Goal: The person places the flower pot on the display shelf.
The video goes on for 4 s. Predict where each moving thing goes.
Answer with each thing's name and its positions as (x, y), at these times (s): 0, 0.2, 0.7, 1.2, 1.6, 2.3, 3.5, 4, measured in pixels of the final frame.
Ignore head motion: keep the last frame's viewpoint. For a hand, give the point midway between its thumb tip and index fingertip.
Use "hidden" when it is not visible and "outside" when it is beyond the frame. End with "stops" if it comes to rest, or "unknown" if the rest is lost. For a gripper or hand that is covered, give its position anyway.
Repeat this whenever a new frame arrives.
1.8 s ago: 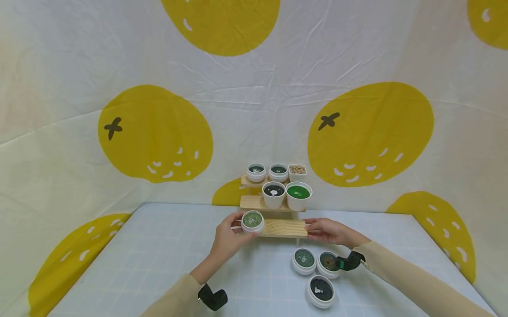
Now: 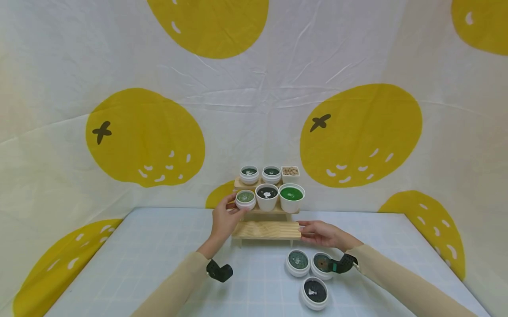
left hand: (242, 202) (240, 202) (238, 203) (236, 212) (249, 232) (275, 254) (294, 264) (296, 264)

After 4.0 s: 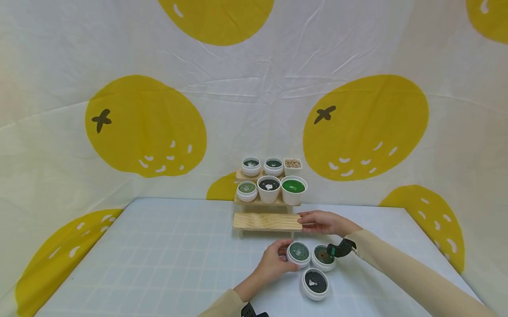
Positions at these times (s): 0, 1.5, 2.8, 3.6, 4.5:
small white pot with teal green filling: (298, 254) (299, 253) (296, 253) (292, 237) (287, 221)
left hand: (297, 257) (299, 256) (296, 255) (292, 240) (288, 223)

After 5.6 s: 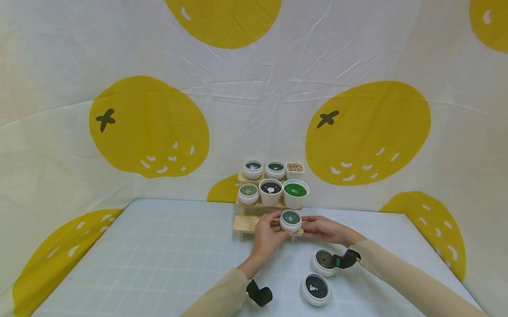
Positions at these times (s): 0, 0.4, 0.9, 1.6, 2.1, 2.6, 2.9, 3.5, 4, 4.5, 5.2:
left hand: (288, 224) (288, 225) (287, 230) (295, 257) (304, 274) (309, 281) (314, 285) (314, 288) (316, 291) stops

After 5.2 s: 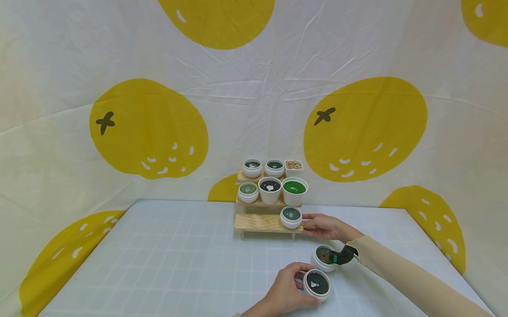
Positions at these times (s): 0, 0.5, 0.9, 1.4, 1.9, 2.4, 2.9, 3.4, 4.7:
small white pot with black filling: (317, 284) (316, 285) (310, 275) (294, 263) (279, 248) (271, 233) (267, 223) (267, 219) (269, 218)
left hand: (318, 289) (317, 288) (311, 278) (295, 265) (280, 252) (271, 235) (267, 225) (267, 221) (266, 220)

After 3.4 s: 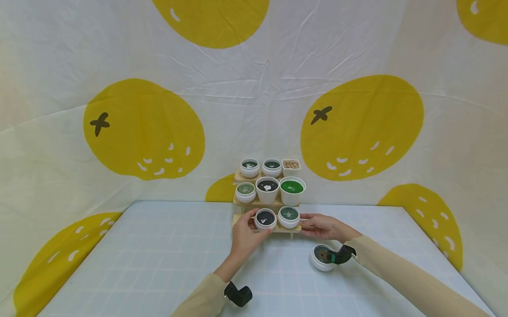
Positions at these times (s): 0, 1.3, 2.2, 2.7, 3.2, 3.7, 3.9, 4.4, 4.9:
left hand: (265, 221) (264, 220) (266, 232) (283, 250) (304, 259) (312, 257) (315, 257) (321, 258) (324, 259)

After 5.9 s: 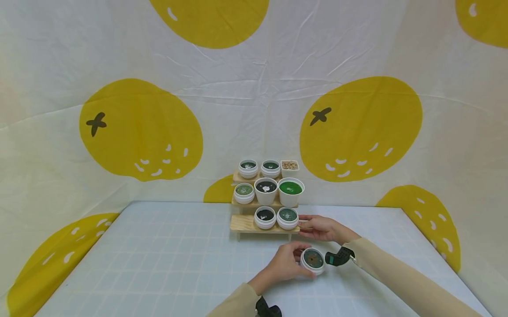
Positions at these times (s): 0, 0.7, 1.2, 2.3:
small white pot with brown-spotted green filling: (312, 261) (294, 261) (274, 252) (244, 233)
left hand: (314, 265) (296, 265) (276, 255) (243, 234)

